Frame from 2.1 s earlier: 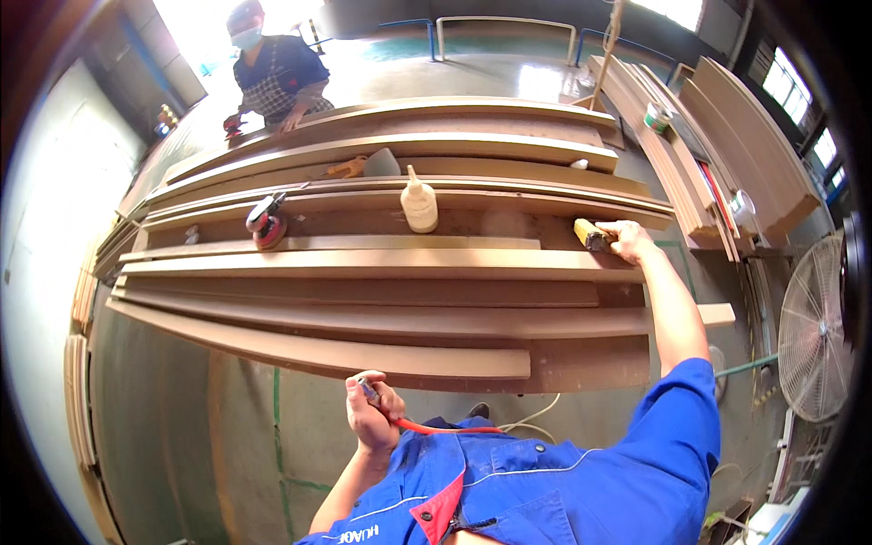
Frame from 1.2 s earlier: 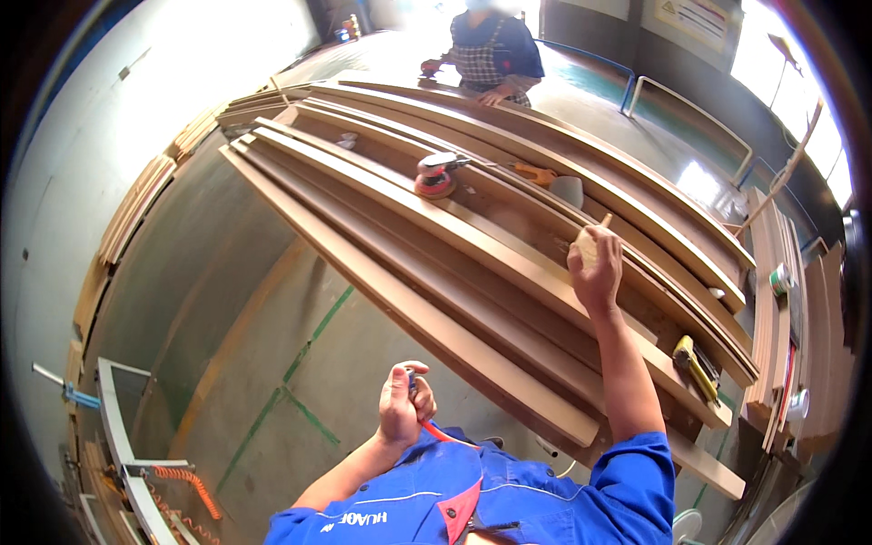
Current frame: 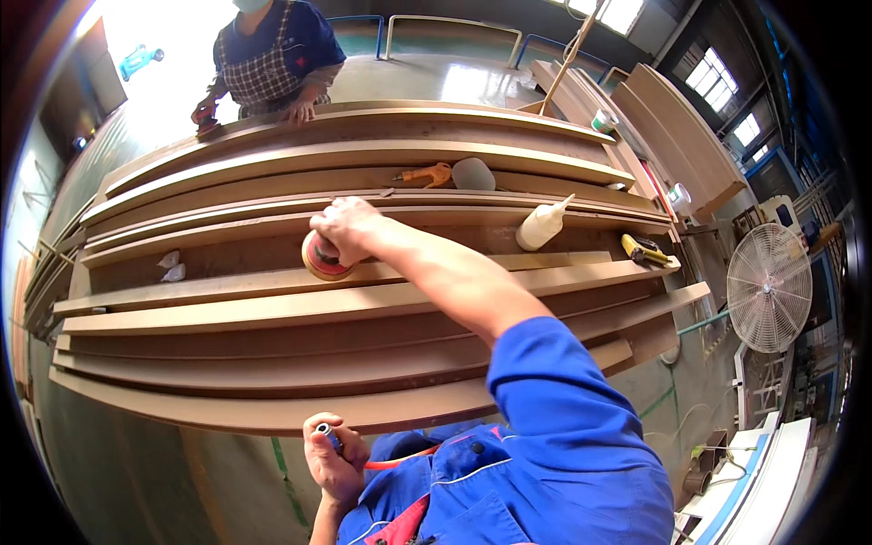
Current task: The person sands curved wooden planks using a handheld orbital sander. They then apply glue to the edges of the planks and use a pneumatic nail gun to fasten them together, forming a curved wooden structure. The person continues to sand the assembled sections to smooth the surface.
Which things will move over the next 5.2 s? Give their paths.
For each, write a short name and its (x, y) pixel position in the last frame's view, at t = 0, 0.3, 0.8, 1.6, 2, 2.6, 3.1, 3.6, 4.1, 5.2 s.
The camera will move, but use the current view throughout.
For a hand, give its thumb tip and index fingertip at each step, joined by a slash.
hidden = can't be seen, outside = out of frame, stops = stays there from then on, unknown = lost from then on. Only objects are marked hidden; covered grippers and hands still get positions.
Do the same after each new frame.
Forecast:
red orbital sander: (328, 249) (472, 277) (635, 420) (647, 475) (666, 440) (674, 405) (673, 399) (679, 393) (660, 402) (644, 372)
orange air hose: (392, 462) (431, 451) (601, 507) (604, 519) (602, 509) (607, 478) (623, 477) (621, 475) (620, 477) (608, 470)
long wooden plank: (327, 409) (327, 409) (327, 409) (327, 409) (327, 409) (327, 409) (327, 409) (327, 409) (359, 353) (374, 381)
left hand: (309, 434)/(336, 421) (427, 402)/(434, 401) (568, 455)/(561, 453) (600, 503)/(595, 489) (608, 478)/(612, 456) (558, 451)/(565, 421) (629, 432)/(626, 440) (635, 429)/(631, 426) (518, 400)/(527, 356) (490, 408)/(510, 374)
right hand: (339, 250)/(328, 230) (476, 280)/(483, 262) (630, 428)/(631, 410) (638, 494)/(635, 468) (676, 449)/(668, 429) (682, 406)/(677, 416) (673, 399)/(667, 407) (676, 393)/(673, 401) (652, 408)/(662, 404) (633, 374)/(646, 366)

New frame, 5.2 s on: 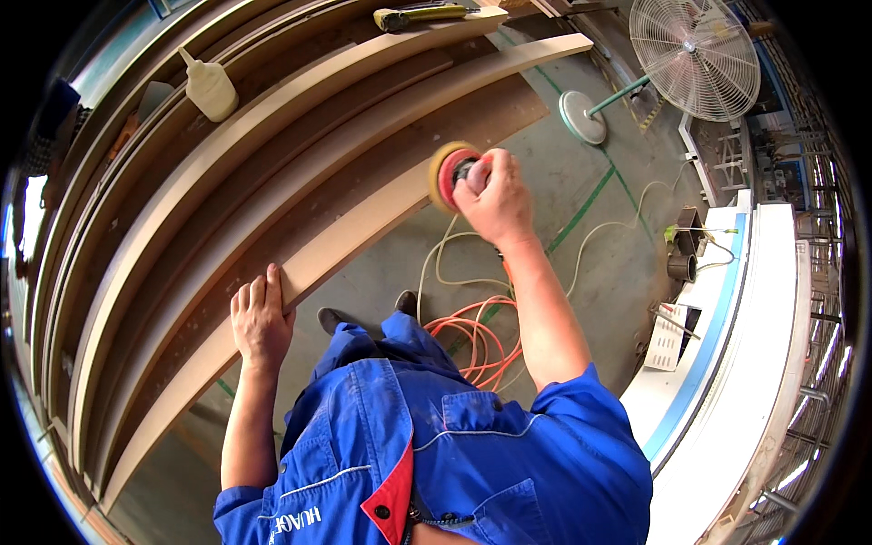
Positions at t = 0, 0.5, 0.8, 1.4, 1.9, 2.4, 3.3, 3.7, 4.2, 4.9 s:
red orbital sander: (459, 177) (393, 219) (422, 189) (433, 177) (326, 247) (433, 176) (402, 186) (346, 229) (498, 160) (513, 281)
orange air hose: (473, 341) (465, 344) (469, 338) (465, 335) (487, 310) (464, 341) (448, 335) (470, 325) (494, 324) (514, 326)
long wooden plank: (259, 307) (258, 307) (259, 303) (254, 304) (245, 318) (248, 314) (254, 307) (257, 306) (253, 307) (287, 288)
right hand: (457, 183)/(478, 164) (402, 218)/(419, 191) (423, 186)/(444, 161) (430, 172)/(455, 146) (330, 255)/(343, 219) (436, 163)/(452, 147) (408, 177)/(428, 158) (356, 233)/(375, 200) (501, 158)/(524, 144) (514, 277)/(527, 264)

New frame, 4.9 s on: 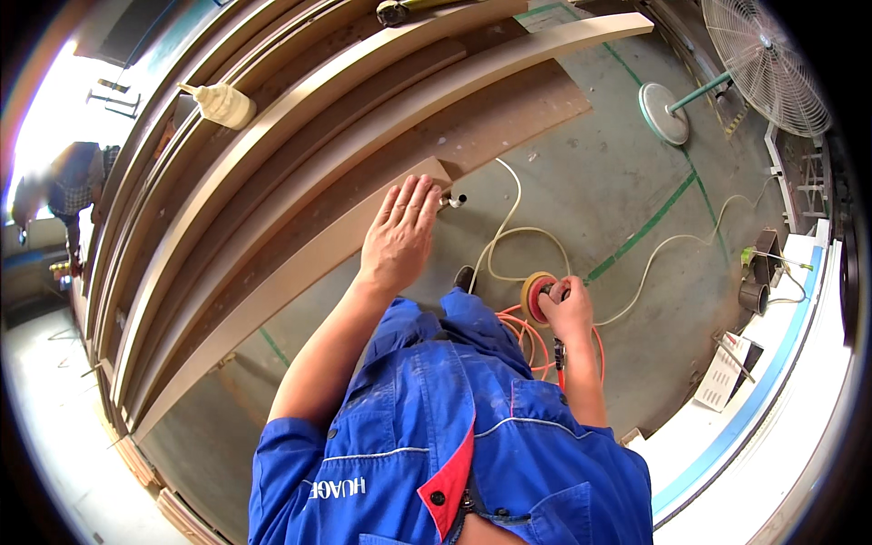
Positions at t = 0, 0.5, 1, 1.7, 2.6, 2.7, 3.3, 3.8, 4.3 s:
red orbital sander: (544, 298) (487, 238) (324, 255) (319, 248) (383, 187) (447, 149) (438, 152) (412, 159) (542, 289)
orange air hose: (534, 347) (512, 345) (498, 350) (495, 355) (458, 367) (478, 368) (479, 371) (483, 371) (507, 357)
long wooden plank: (272, 296) (272, 299) (265, 296) (264, 291) (264, 281) (266, 282) (267, 278) (268, 275) (272, 287)
left hand: (424, 233)/(431, 189) (307, 284)/(284, 251) (310, 281)/(289, 252) (313, 277)/(288, 246) (291, 263)/(283, 263) (294, 262)/(286, 261) (293, 260)/(285, 260) (293, 257)/(281, 260) (317, 284)/(291, 261)
right hand: (544, 295)/(563, 281) (487, 252)/(509, 227) (326, 276)/(318, 247) (323, 257)/(330, 225) (388, 174)/(407, 150) (439, 133)/(460, 114) (428, 132)/(452, 111) (406, 139)/(431, 115) (543, 279)/(571, 263)

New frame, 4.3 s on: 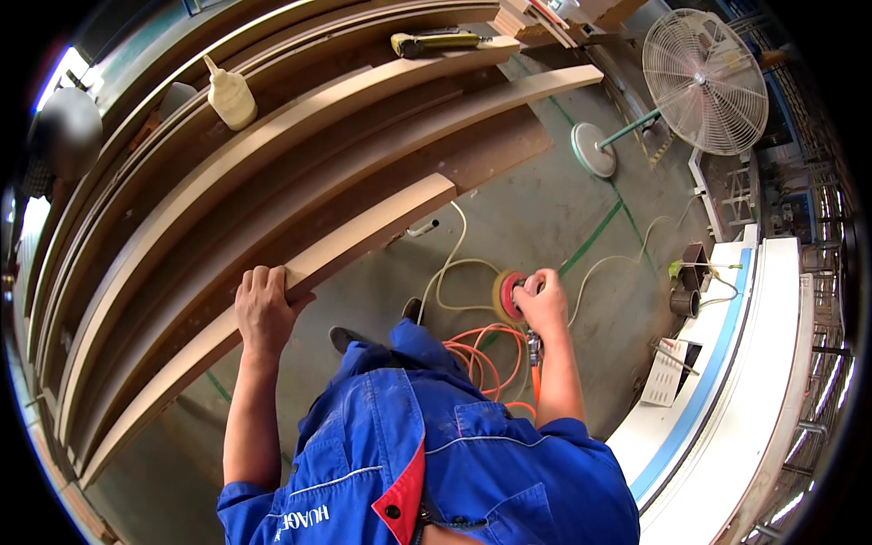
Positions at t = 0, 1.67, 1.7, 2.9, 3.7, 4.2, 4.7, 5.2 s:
red orbital sander: (515, 296) (436, 196) (425, 201) (388, 245) (502, 367) (507, 344) (504, 334) (506, 346)
orange air hose: (490, 361) (474, 347) (473, 346) (470, 371) (502, 337) (494, 328) (477, 328) (489, 329)
long wooden plank: (259, 300) (272, 298) (272, 298) (258, 305) (258, 286) (255, 283) (242, 285) (248, 272)
left hand: (306, 297)/(283, 272) (296, 296)/(287, 260) (297, 297)/(286, 260) (300, 297)/(284, 258) (324, 241)/(311, 232) (423, 175)/(414, 173) (390, 205)/(366, 190) (371, 216)/(340, 197)
right hand: (518, 286)/(537, 272) (437, 190)/(459, 170) (427, 197)/(448, 175) (394, 257)/(403, 231) (505, 353)/(514, 356) (511, 334)/(517, 337) (506, 320)/(515, 316) (506, 337)/(515, 335)

